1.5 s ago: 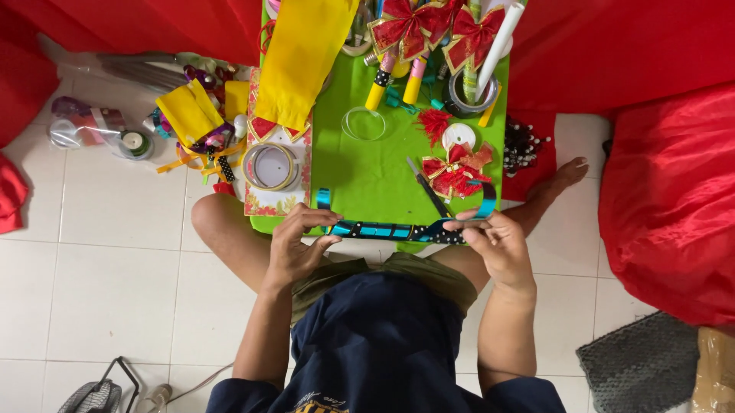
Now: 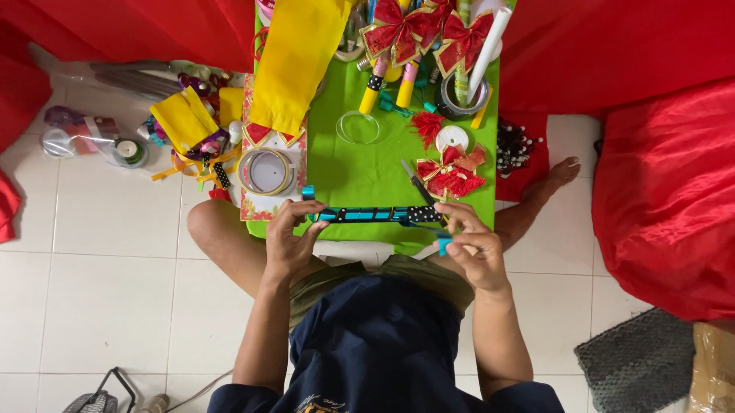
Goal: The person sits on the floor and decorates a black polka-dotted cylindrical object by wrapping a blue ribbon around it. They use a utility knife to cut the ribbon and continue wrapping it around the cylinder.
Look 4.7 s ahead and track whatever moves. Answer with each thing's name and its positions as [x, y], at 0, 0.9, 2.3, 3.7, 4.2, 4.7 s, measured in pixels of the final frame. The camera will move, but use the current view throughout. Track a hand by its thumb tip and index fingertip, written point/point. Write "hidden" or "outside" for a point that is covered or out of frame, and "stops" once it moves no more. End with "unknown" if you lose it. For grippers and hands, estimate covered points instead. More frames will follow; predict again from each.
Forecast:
black polka-dotted cylinder with blue ribbon: [378, 215] [377, 217] [387, 215] [386, 202] [386, 181] [385, 182]
left hand: [329, 221]/[322, 209] [319, 219]/[313, 207] [338, 221]/[332, 211] [368, 154]/[369, 140] [347, 136]/[351, 124] [347, 138]/[348, 126]
right hand: [449, 246]/[442, 252] [410, 233]/[408, 221] [443, 225]/[442, 220] [412, 245]/[403, 236] [424, 215]/[411, 203] [424, 215]/[409, 203]

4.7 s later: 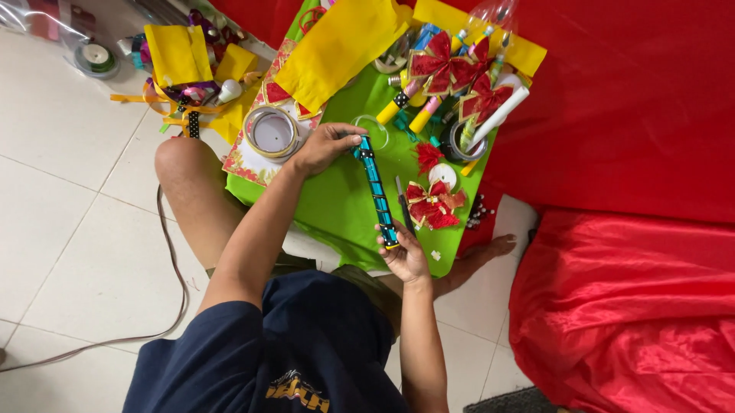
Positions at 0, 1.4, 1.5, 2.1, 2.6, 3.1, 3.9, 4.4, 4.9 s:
left hand: [363, 139]/[367, 128] [365, 140]/[366, 129] [366, 142]/[366, 131] [369, 147]/[369, 136] [367, 144]/[371, 134] [368, 143]/[377, 135] [366, 146]/[365, 137] [366, 151]/[357, 148] [361, 153]/[357, 149]

